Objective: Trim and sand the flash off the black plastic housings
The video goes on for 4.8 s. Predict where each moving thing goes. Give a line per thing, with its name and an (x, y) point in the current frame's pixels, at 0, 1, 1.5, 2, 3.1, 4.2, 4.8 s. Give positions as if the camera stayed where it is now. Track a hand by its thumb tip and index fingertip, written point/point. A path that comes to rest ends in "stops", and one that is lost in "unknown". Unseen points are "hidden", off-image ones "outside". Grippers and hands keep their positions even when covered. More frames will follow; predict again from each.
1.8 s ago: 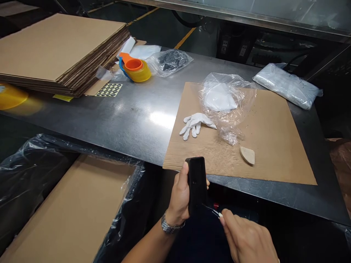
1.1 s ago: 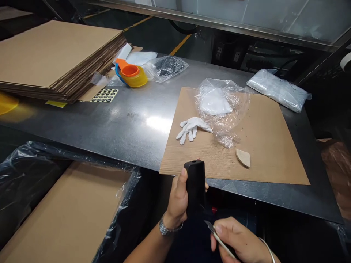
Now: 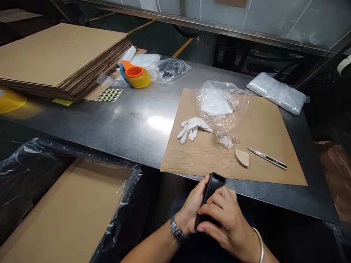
black plastic housing: (210, 197) (209, 209) (209, 207) (208, 202) (221, 152) stops
small clear plastic bag: hidden hidden hidden hidden (214, 99) (221, 104) (227, 110)
left hand: (210, 175)/(216, 189) (208, 178)/(221, 190) (207, 179)/(220, 192) (206, 172)/(222, 191) (211, 149)/(210, 140) (223, 121)/(229, 111) (225, 107)/(224, 117)
right hand: (197, 227)/(198, 216) (216, 201)/(220, 175) (217, 196)/(217, 178) (225, 204)/(220, 185) (214, 112)/(215, 109) (229, 106)/(227, 106) (230, 108)/(229, 110)

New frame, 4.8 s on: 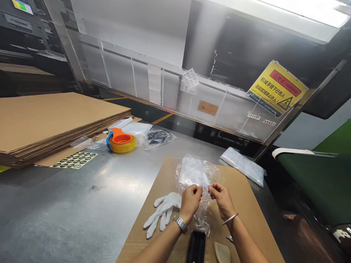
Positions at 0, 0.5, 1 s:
black plastic housing: (196, 250) (196, 250) outside
small clear plastic bag: (204, 188) (198, 212) (182, 235)
left hand: (203, 186)/(202, 196) (188, 211)/(194, 208) (185, 257)/(188, 259)
right hand: (207, 186)/(206, 187) (206, 228)/(205, 222) outside

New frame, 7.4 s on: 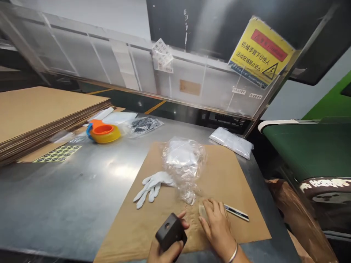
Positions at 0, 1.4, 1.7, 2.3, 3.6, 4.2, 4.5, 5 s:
black plastic housing: (172, 234) outside outside outside outside outside outside outside
beige sanding block: (203, 212) outside outside outside (214, 220) stops
left hand: (183, 238)/(183, 216) (163, 248)/(176, 253) (165, 253)/(193, 254) (167, 249)/(186, 240) outside outside outside (143, 238)/(161, 253)
right hand: (201, 217)/(200, 203) outside outside outside outside outside outside (224, 208)/(227, 208)

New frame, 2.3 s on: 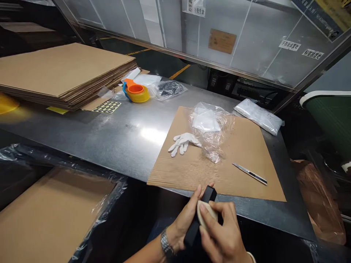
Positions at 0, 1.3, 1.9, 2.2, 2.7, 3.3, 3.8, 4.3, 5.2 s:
black plastic housing: (199, 216) (203, 213) (200, 220) (199, 216) (188, 194) (175, 188) (175, 191) (175, 191) (165, 191)
metal utility knife: (250, 174) (250, 174) (250, 174) (250, 174) (247, 172) hidden hidden (186, 236) (192, 231)
beige sanding block: (206, 215) (235, 177) stops
left hand: (201, 185)/(213, 184) (208, 219)/(212, 204) (202, 227)/(210, 215) (204, 223)/(211, 210) (181, 174)/(198, 186) (164, 171)/(183, 170) (162, 173)/(176, 164) (162, 174)/(174, 164) (146, 181)/(159, 165)
right hand: (205, 231)/(198, 209) (217, 203)/(212, 196) (212, 208)/(213, 209) (210, 203)/(212, 206) (245, 171)/(247, 172) unknown

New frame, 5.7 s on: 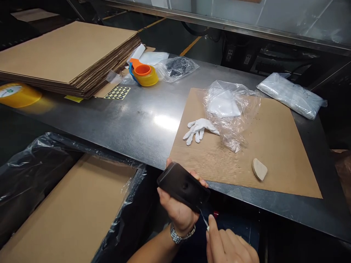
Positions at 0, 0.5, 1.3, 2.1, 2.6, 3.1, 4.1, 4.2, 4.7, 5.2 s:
black plastic housing: (183, 188) (183, 188) (188, 186) (198, 186) (199, 188) (201, 190) (206, 190) (206, 189) (209, 189) (218, 200)
metal utility knife: (208, 228) (209, 225) (212, 221) (225, 218) (224, 221) (225, 220) (226, 217) (226, 216) (245, 218) (226, 217)
left hand: (159, 181)/(167, 157) (158, 185)/(168, 159) (168, 177)/(177, 157) (188, 166)/(206, 172) (186, 168)/(199, 159) (189, 169)/(200, 160) (199, 166)/(208, 162) (199, 166)/(208, 160) (204, 167)/(221, 184) (218, 178)/(224, 194)

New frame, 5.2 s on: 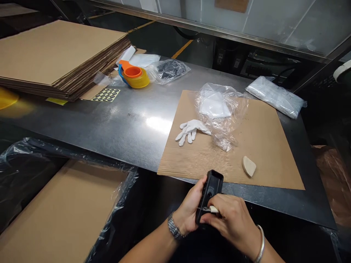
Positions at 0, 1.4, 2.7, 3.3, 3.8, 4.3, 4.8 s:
black plastic housing: (210, 197) (212, 213) (202, 200) (207, 213) stops
metal utility knife: (214, 210) (235, 193) (227, 226) (228, 199) (227, 198) stops
left hand: (209, 176)/(214, 191) (208, 183)/(222, 194) (202, 179)/(200, 171) (209, 193)/(208, 180) (215, 198)/(209, 180) unknown
right hand: (200, 215)/(211, 216) (221, 191)/(220, 187) (224, 204)/(214, 205) (231, 202)/(227, 211) (229, 198)/(234, 214) (228, 198)/(233, 213) (227, 198)/(232, 213)

